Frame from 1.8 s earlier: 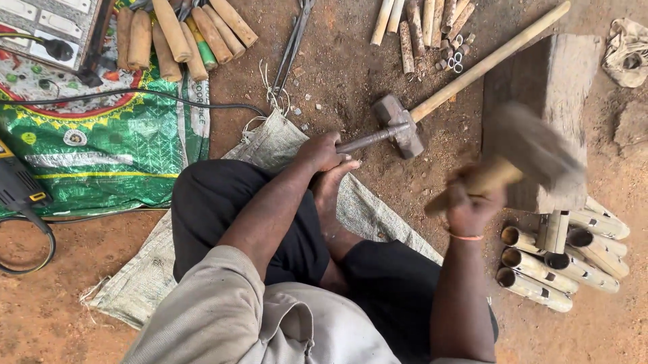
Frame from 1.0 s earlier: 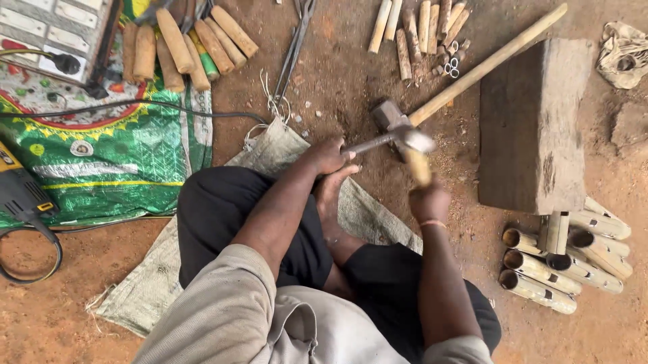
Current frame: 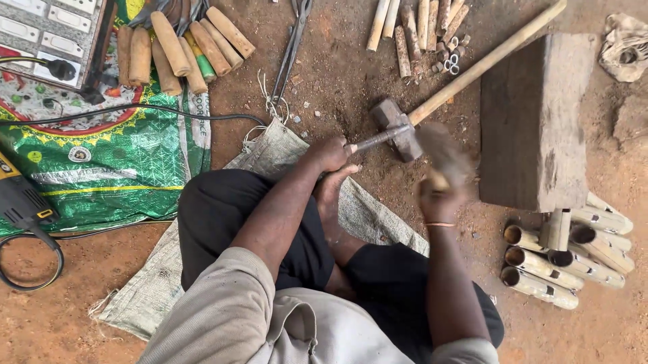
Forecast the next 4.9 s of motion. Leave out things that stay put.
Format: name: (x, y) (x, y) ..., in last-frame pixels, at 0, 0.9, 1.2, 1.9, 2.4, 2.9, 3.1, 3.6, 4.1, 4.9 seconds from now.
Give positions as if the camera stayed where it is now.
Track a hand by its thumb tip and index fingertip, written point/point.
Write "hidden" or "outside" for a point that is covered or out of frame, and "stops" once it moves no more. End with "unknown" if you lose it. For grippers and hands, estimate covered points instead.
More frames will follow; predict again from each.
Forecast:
short wooden-handled hammer: (440, 174) (489, 177) (429, 154) (440, 177) (454, 201) (454, 201) (454, 201) (454, 201) (454, 201) (447, 192)
long tapered steel rod: (349, 151) (349, 147) (350, 145) (340, 144) (351, 153) (340, 141) (336, 136) (329, 140) (342, 148) (331, 143)
left hand: (352, 146)/(343, 145) (359, 150)/(346, 147) (355, 145)/(345, 151) (368, 146)/(352, 141) (370, 176)/(389, 147) (353, 156)/(366, 121) (357, 147)/(359, 129) (340, 155)/(351, 126) (348, 168)/(356, 151) (345, 158)/(335, 142)
right hand: (426, 179)/(436, 171) (448, 176)/(454, 173) (419, 185)/(428, 176) (428, 200)/(444, 194) (373, 159)/(378, 138) (353, 131)/(356, 132) (343, 118)/(347, 127) (329, 124)/(335, 129) (331, 147)/(341, 150) (438, 208)/(455, 193)

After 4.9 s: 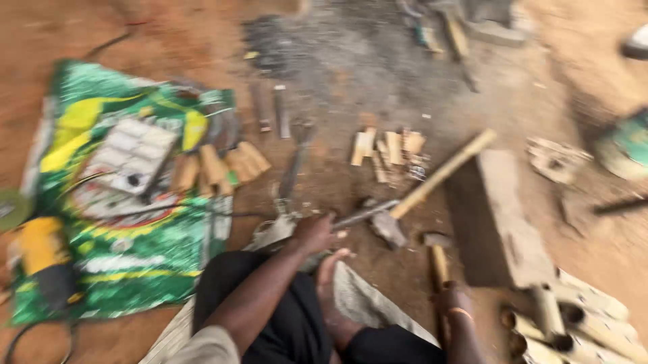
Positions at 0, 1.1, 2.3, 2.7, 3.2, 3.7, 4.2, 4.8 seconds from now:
short wooden-handled hammer: (441, 275) (502, 240) (430, 253) (460, 241) (453, 230) (465, 234) (448, 231) (433, 261)
long tapered steel rod: (334, 224) (339, 239) (336, 243) (340, 242) (339, 243) (341, 245) (340, 244) (340, 234)
left hand: (346, 237)/(338, 225) (350, 245)/(343, 240) (360, 238)/(348, 234) (360, 243)/(350, 239) (360, 239)/(350, 242) (361, 242)/(354, 243) (362, 247)/(353, 239) (345, 233)/(342, 232)
right hand: (437, 294)/(452, 279) (475, 244)/(486, 243) (432, 269)/(436, 265) (438, 251)/(439, 250) (446, 247)/(451, 249) (444, 254)/(450, 248) (437, 259)/(442, 254) (416, 271)/(417, 269)

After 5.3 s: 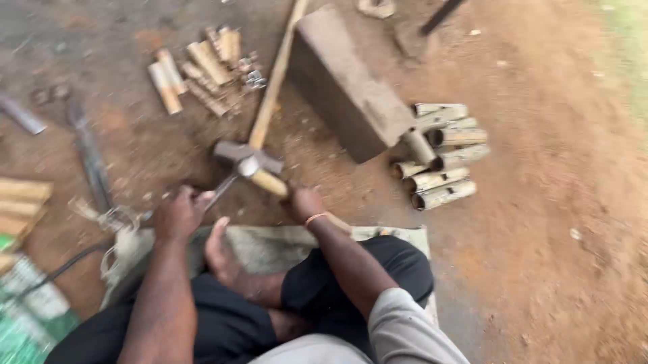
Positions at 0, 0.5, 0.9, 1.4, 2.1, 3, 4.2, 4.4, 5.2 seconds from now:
short wooden-handled hammer: (275, 187) (285, 187) (301, 161) (339, 158) stops
long tapered steel rod: (197, 209) (210, 207) (214, 195) (216, 192) (214, 192) (215, 194) (237, 207) stops
dark metal ferrule ring: hidden hidden hidden hidden hidden (135, 62) (132, 88) stops
left hand: (216, 196)/(196, 198) (228, 204)/(209, 190) (229, 201)/(215, 194) (229, 199)/(211, 192) (221, 201)/(211, 197) (221, 202)/(214, 197) (273, 311)/(263, 298) (311, 354)/(310, 326) (232, 315)/(199, 310)
right hand: (287, 199)/(290, 184) (270, 199)/(280, 179) (287, 178)/(301, 165) (320, 158)/(333, 154) (289, 116)/(293, 110) (106, 86)/(123, 68) (296, 277)/(298, 254) (283, 285)/(281, 264) (298, 255)/(310, 242)

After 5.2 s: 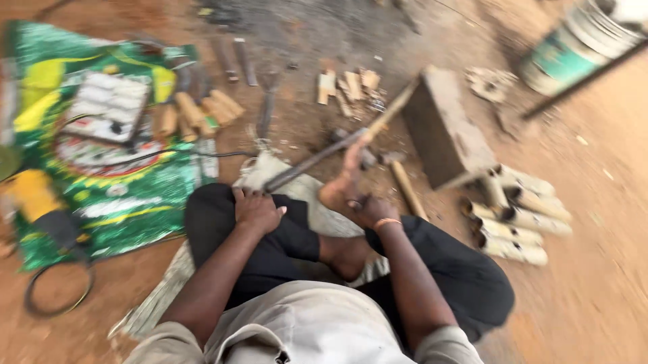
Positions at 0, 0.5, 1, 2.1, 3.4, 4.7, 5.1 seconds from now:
dark metal ferrule ring: (294, 66) (294, 66) (294, 66) (294, 66) (294, 66) (264, 54) (261, 56)
left hand: (289, 212)/(269, 202) (359, 247)/(375, 238) (351, 212)/(349, 207) (336, 206)/(329, 194) (258, 77)/(246, 71) (258, 77)/(259, 76) (253, 89)/(250, 81)
right hand: (351, 203)/(364, 205) (326, 223)/(330, 214) (361, 202)/(362, 196) (374, 182)/(378, 177) (367, 185)/(376, 170) (368, 191)/(377, 174) (368, 193)/(377, 176)

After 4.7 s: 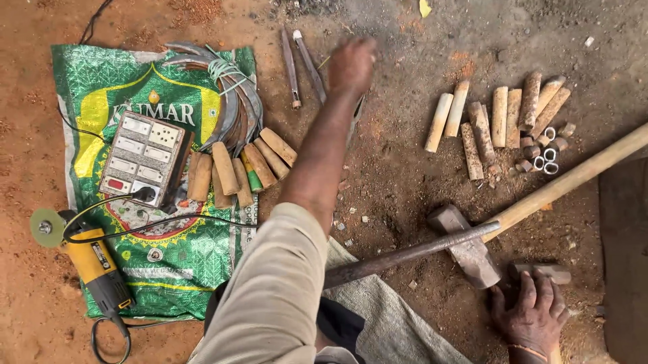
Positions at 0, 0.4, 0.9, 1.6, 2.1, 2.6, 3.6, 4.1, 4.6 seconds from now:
long metal tongs: (353, 126) (353, 126) (336, 153) (342, 148) (332, 146) (322, 144) stops
dark metal ferrule ring: (371, 51) (360, 59) (347, 70) stops
rusty metal ferrule ring: (340, 90) (340, 90) (340, 90) (340, 90) (340, 90) hidden hidden (341, 69) (333, 68)
rusty metal ferrule ring: (355, 91) (355, 91) (355, 91) (355, 91) (354, 121) hidden hidden hidden hidden
left hand: (372, 59)/(375, 56) (358, 85)/(358, 67) (330, 141)/(340, 134) (367, 114)/(343, 105) (354, 121)/(338, 96) (360, 101)/(357, 96) (347, 87)/(349, 68) (338, 74)/(347, 62) (346, 92)/(347, 69)

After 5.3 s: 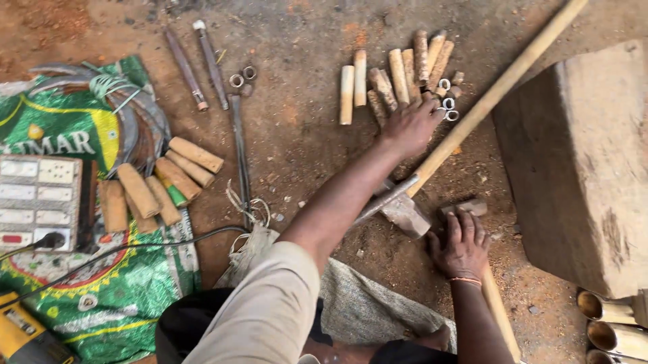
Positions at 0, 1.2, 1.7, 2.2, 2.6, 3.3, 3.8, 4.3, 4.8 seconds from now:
shiny metal ferrule ring: (452, 115) (401, 114) (286, 149) stops
shiny metal ferrule ring: (449, 103) (413, 106) (308, 119) (308, 119) (308, 119) (308, 119) (308, 119) hidden hidden
shiny metal ferrule ring: (437, 111) hidden hidden (304, 137) stops
shiny metal ferrule ring: (443, 85) (443, 85) (443, 85) (462, 68) (463, 75) (466, 87) (395, 96) (301, 124) hidden
rusty metal ferrule ring: (458, 78) (458, 78) (458, 78) (458, 78) (474, 74) (477, 86) (400, 102) (310, 123) (312, 141)
left hand: (421, 125)/(435, 116) (401, 122)/(411, 116) (348, 129)/(344, 100) (438, 92)/(474, 74) (450, 97)/(463, 86) (449, 109)/(465, 98) (415, 92)/(408, 76) (304, 132)/(297, 117) (300, 127)/(294, 109)
right hand: (431, 236)/(451, 213) (434, 227)/(452, 206) (437, 227)/(455, 204) (435, 222)/(454, 200) (440, 222)/(460, 200) (445, 219)/(465, 197) (444, 215)/(461, 194) (445, 221)/(464, 200) (427, 242)/(440, 222)

